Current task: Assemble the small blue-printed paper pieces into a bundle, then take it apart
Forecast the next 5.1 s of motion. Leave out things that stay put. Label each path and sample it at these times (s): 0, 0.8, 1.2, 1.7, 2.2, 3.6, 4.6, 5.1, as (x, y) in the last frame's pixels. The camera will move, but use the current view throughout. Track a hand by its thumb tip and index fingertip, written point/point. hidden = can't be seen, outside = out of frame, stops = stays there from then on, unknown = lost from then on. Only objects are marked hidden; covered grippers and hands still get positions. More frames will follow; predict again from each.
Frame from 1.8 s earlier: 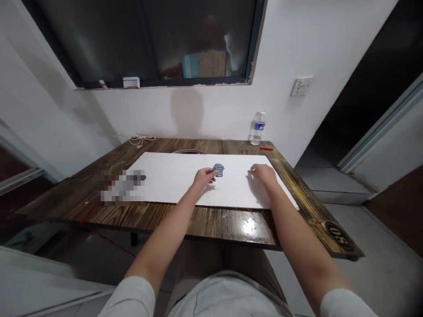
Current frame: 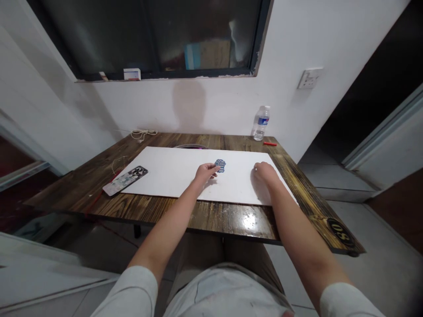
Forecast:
small blue-printed paper piece: (265, 166) (265, 166) (265, 166) (265, 166) (265, 166) hidden hidden (234, 169)
right hand: (257, 171)/(255, 168) (228, 171)/(228, 169) (225, 166)/(229, 170) (224, 166)/(231, 169) (230, 160)/(232, 166) (258, 168)/(253, 164) (255, 168)/(251, 163) (231, 167)/(233, 168)

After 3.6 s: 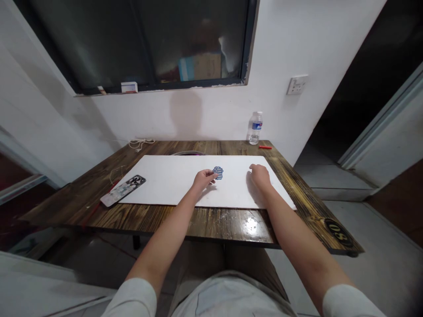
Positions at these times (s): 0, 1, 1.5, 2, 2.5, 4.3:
right hand: (254, 172)/(250, 168) (252, 172)/(248, 167) (228, 172)/(230, 173) (221, 174)/(227, 177) (221, 176)/(229, 179) (262, 184)/(266, 177)

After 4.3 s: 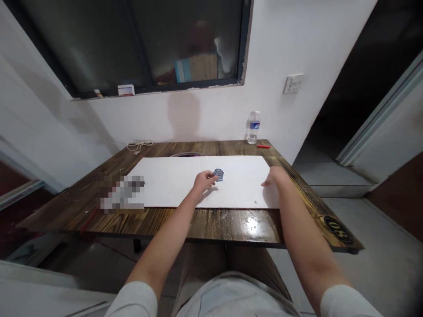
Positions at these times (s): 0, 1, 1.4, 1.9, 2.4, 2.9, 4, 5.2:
bundle of blue-printed paper pieces: (218, 174) (218, 174) (219, 174) (218, 174) (217, 175) (222, 177) (224, 179) (223, 183)
small blue-printed paper piece: hidden (270, 175) (271, 173) (266, 171) (233, 177) (226, 179) hidden hidden
left hand: (220, 177)/(215, 178) (220, 177)/(215, 178) (220, 177)/(215, 178) (220, 176)/(215, 178) (220, 176)/(215, 178) (224, 180)/(218, 180) (225, 182)/(224, 184) (222, 184)/(224, 188)
right hand: (262, 184)/(266, 176) (266, 176)/(269, 173) (269, 172)/(270, 172) (266, 169)/(266, 169) (232, 177)/(231, 176) (228, 179)/(227, 182) (226, 180)/(228, 180) (225, 188)/(227, 186)

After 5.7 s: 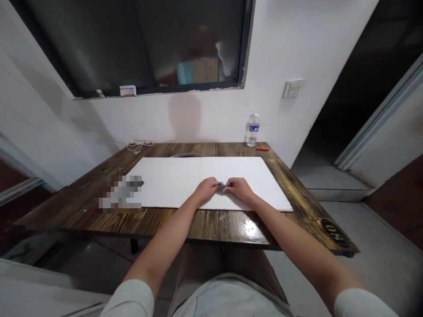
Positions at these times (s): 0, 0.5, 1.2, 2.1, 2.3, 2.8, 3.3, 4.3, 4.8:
bundle of blue-printed paper pieces: (221, 186) (222, 181) (224, 180) (219, 177) (218, 176) (216, 176) (223, 180) stops
left hand: (220, 186)/(221, 191) (224, 184)/(221, 186) (224, 183)/(220, 188) (221, 179)/(216, 184) (220, 177)/(216, 183) (218, 176)/(215, 182) (225, 182)/(220, 187) stops
right hand: (223, 189)/(225, 189) (224, 183)/(226, 184) (222, 186)/(228, 184) (229, 176)/(232, 179) (233, 178)/(238, 174) (233, 184)/(236, 184) (223, 183)/(228, 184) stops

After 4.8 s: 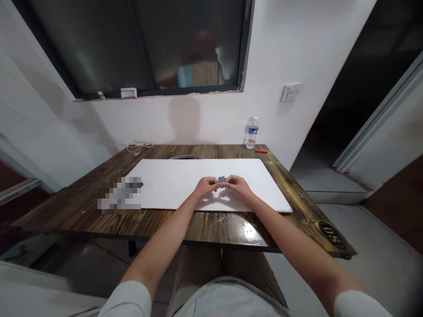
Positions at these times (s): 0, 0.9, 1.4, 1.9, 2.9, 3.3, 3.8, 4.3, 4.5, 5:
right hand: (222, 184)/(226, 184) (232, 181)/(239, 185) (223, 184)/(228, 182) (223, 184)/(227, 186) (232, 178)/(238, 184) (235, 184)/(241, 187) (221, 185)/(227, 186) (223, 182)/(228, 186) (227, 179)/(231, 183) (233, 183)/(241, 185)

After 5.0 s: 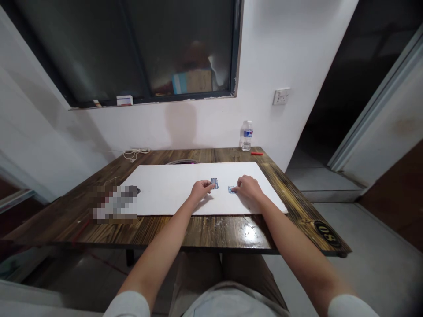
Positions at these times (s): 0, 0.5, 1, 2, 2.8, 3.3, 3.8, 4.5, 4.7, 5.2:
small blue-printed paper piece: hidden hidden hidden (233, 187) (244, 183) (251, 181) stops
right hand: (230, 187)/(239, 188) (218, 190)/(224, 191) (219, 190)/(224, 191) (230, 188)/(231, 186) (234, 182)/(233, 183) (218, 189)/(224, 189) (222, 182)/(225, 188) (218, 190)/(224, 190) (219, 190)/(225, 191) (222, 184)/(225, 187)

